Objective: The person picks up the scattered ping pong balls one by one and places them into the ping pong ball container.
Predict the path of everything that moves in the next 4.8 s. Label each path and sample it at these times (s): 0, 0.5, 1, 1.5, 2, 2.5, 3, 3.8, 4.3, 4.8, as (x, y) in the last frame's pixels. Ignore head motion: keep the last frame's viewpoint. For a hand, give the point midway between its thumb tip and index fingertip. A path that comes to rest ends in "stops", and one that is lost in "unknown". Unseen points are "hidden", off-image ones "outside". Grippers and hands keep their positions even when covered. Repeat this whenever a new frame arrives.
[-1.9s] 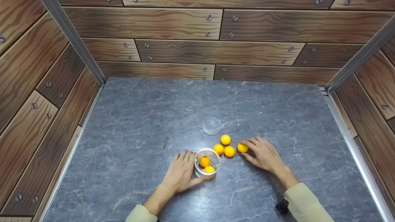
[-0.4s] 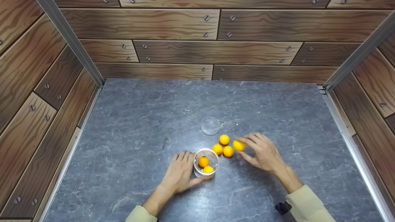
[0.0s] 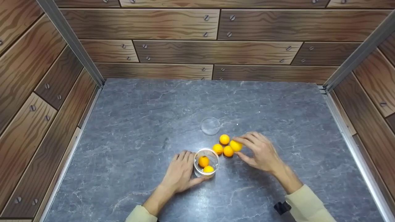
orange ping pong ball: (236, 146) (230, 147) (221, 150) (214, 155) (208, 159) (204, 159) (201, 166) stops
right hand: (239, 148) (233, 149) (224, 153) (217, 157) (212, 160) (208, 162) (207, 163) (210, 162) (220, 159) (229, 159)

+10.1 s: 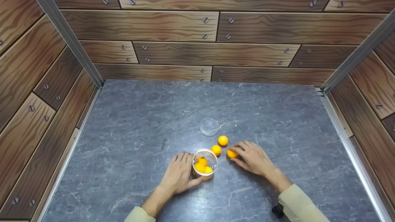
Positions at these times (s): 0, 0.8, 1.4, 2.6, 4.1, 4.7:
orange ping pong ball: (232, 153) (234, 152) (232, 150) (226, 151) (213, 154) (209, 155)
right hand: (234, 156) (236, 154) (235, 153) (229, 154) (216, 157) (212, 160)

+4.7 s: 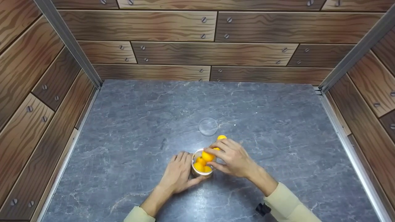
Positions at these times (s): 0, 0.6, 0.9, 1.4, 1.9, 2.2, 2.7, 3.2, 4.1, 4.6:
right hand: (212, 159) (210, 159) (210, 159) (212, 159) (217, 157) (219, 156) (222, 155) (224, 155) (221, 153) (220, 152)

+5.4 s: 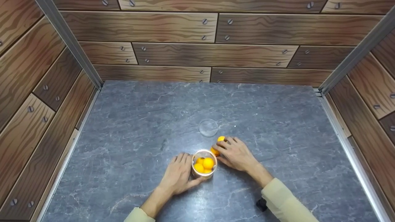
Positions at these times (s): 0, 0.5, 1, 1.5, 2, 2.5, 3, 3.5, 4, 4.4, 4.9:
orange ping pong ball: (215, 150) (215, 150) (215, 150) (216, 150) (218, 151) (221, 151) (224, 150) (223, 150) stops
right hand: (220, 154) (220, 155) (219, 154) (220, 154) (222, 153) (225, 152) stops

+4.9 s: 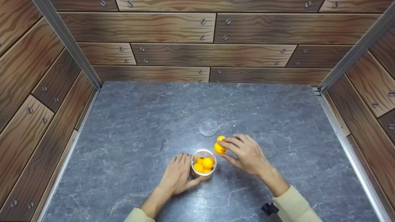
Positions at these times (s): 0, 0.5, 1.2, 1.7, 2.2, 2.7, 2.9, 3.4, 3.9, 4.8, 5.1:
orange ping pong ball: (220, 148) (215, 151) (206, 154) (202, 156) (200, 157) stops
right hand: (225, 151) (221, 154) (211, 157) (208, 158) (206, 159) (207, 158) (207, 157) (211, 155) (216, 151) (222, 146) (223, 145)

